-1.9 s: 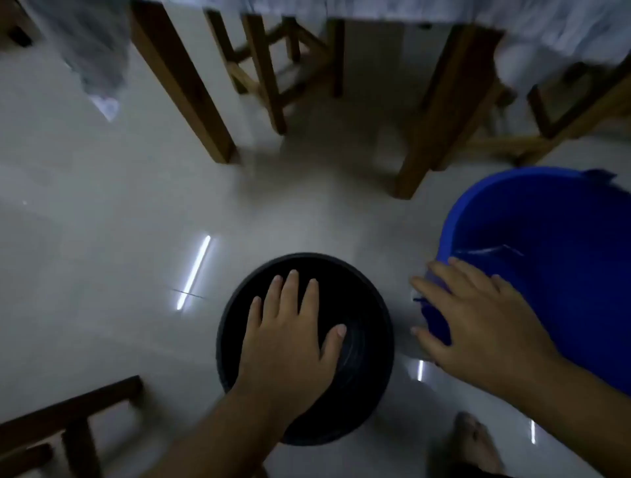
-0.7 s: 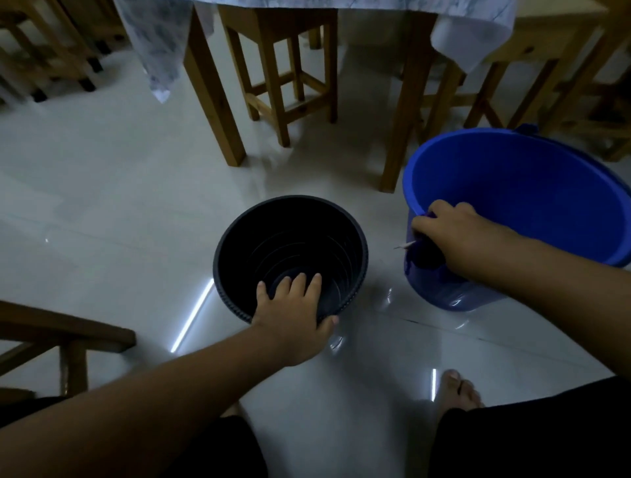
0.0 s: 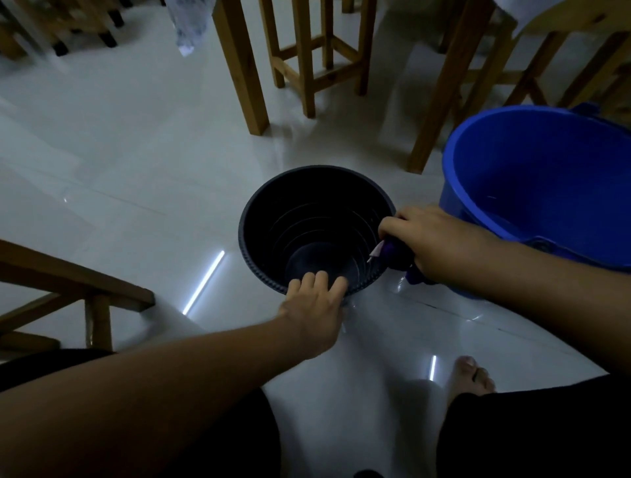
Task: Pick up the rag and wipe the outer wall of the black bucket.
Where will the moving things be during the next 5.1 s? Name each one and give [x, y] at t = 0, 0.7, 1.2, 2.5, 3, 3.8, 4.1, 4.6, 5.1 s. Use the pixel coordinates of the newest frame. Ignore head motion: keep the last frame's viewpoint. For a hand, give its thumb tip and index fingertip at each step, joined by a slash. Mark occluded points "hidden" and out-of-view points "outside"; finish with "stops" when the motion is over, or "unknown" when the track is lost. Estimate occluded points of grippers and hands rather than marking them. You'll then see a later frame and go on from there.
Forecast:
black plastic bucket: [317, 235] [332, 268] [329, 289] [334, 286] stops
purple rag: [398, 254] [384, 230] [340, 254] [332, 267] [334, 268] [322, 263] [330, 298] stops
left hand: [344, 304]/[340, 283] [331, 206]/[327, 207] [312, 228]/[310, 211] [307, 234]/[308, 214] [305, 228]/[310, 207] [308, 228]/[313, 207] [306, 229]/[311, 210] stops
right hand: [411, 276]/[380, 234] [397, 244]/[369, 190] [364, 294]/[340, 250] [320, 288]/[319, 257] [324, 296]/[319, 265] [317, 289]/[314, 250] [331, 330]/[318, 286] [335, 327]/[324, 285] [322, 331]/[320, 290]

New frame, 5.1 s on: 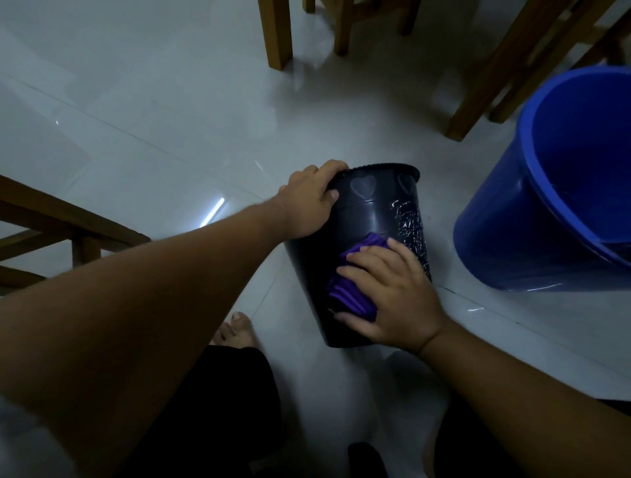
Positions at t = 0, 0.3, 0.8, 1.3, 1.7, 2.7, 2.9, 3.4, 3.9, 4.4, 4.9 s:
purple rag: [358, 278] [357, 235] [351, 255] [357, 274] [354, 280] [354, 269] [353, 242] [354, 226] [359, 240] [346, 271] [357, 253]
left hand: [333, 192]/[340, 169] [334, 192]/[346, 171] [339, 183]/[335, 173] [331, 186]/[331, 176] [338, 186]/[332, 172] [339, 195]/[330, 170] [334, 195]/[326, 170] [337, 196]/[326, 172] [350, 183]/[334, 165] [332, 190]/[322, 167] [344, 191]/[339, 162]
right hand: [342, 311]/[345, 266] [340, 259]/[344, 217] [334, 285]/[338, 250] [346, 305]/[337, 248] [346, 315]/[337, 261] [344, 302]/[349, 244] [341, 270]/[348, 215] [344, 256]/[353, 202] [347, 274]/[359, 208] [322, 291]/[346, 230] [348, 269]/[355, 226]

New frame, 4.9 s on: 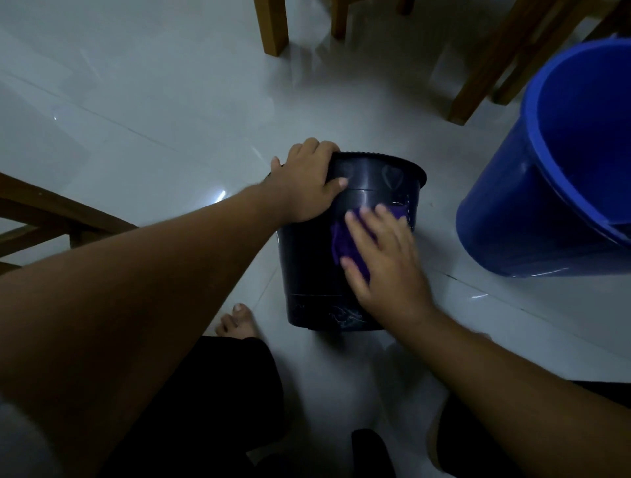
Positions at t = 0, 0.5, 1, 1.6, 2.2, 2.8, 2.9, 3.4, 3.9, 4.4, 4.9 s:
purple rag: [357, 240] [346, 255] [351, 265] [347, 252] [356, 267] [351, 244] [353, 226] [345, 240] [340, 259] [344, 252] [343, 269]
left hand: [343, 178]/[336, 148] [336, 174]/[324, 159] [334, 174]/[328, 160] [329, 177]/[318, 164] [358, 175]/[338, 160] [343, 181]/[325, 171] [341, 183]/[324, 171] [333, 179]/[313, 169] [332, 180]/[343, 154] [352, 173]/[336, 166] [337, 173]/[319, 167]
right hand: [348, 257]/[355, 213] [340, 271]/[340, 228] [346, 283]/[344, 240] [343, 263]/[340, 222] [350, 289]/[348, 246] [344, 255]/[348, 213] [346, 245]/[355, 204] [340, 259]/[342, 219] [336, 283]/[332, 240] [341, 271]/[339, 229] [342, 293]/[337, 250]

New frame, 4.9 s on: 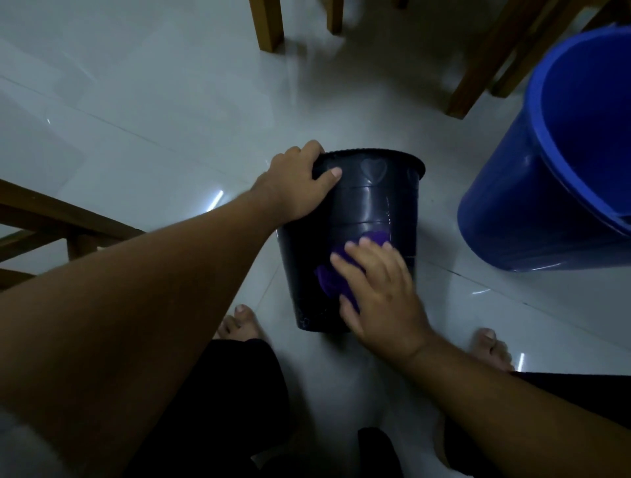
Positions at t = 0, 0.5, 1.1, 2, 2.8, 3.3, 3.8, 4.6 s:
purple rag: [346, 268] [356, 268] [354, 245] [356, 266] [354, 213] [359, 216] [358, 221] [340, 272]
left hand: [338, 170]/[319, 164] [351, 171]/[332, 164] [357, 170]/[341, 162] [327, 173]/[323, 159] [349, 170]/[343, 151] [343, 167]/[338, 149] [343, 165]/[337, 144] [345, 171]/[340, 148]
right hand: [345, 292]/[339, 248] [354, 291]/[351, 247] [352, 262]/[349, 223] [355, 292]/[352, 245] [349, 232]/[354, 189] [352, 232]/[361, 190] [349, 237]/[362, 195] [335, 297]/[331, 259]

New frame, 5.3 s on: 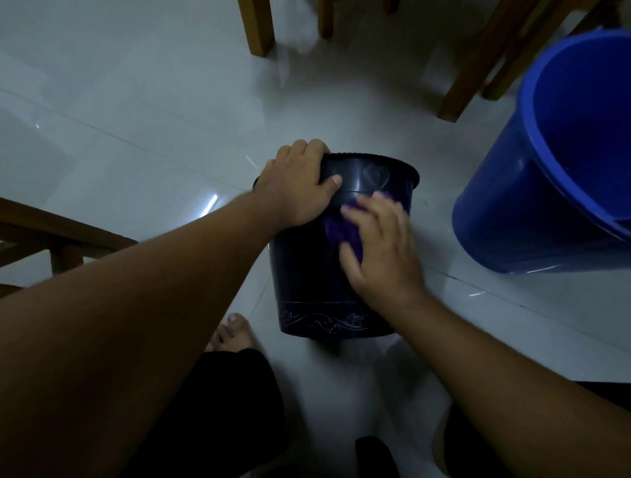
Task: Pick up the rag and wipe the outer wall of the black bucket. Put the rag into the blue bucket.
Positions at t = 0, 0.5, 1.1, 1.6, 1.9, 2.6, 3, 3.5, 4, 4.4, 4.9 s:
black plastic bucket: [338, 243] [335, 245] [338, 244] [337, 244] [338, 244] [340, 229] [356, 185] [365, 199] [371, 199] stops
purple rag: [350, 227] [347, 254] [352, 224] [359, 251] [360, 250] [429, 238] [488, 231] [488, 268] [576, 190] [559, 174] [506, 172]
left hand: [337, 175]/[324, 155] [333, 177]/[319, 159] [341, 176]/[326, 158] [341, 176]/[326, 156] [344, 177]/[327, 156] [379, 161]/[372, 141] [374, 231]/[389, 205] [413, 293]/[401, 267] [502, 216]/[484, 143] [484, 185]/[467, 122] [478, 195]/[466, 135]
right hand: [346, 242]/[349, 206] [340, 274]/[340, 236] [344, 237]/[353, 195] [354, 261]/[364, 216] [361, 261]/[367, 214] [437, 184]/[415, 163] [513, 175]/[480, 167] [497, 230]/[466, 223] [626, 142]/[578, 133] outside/[598, 136] [513, 174]/[524, 128]

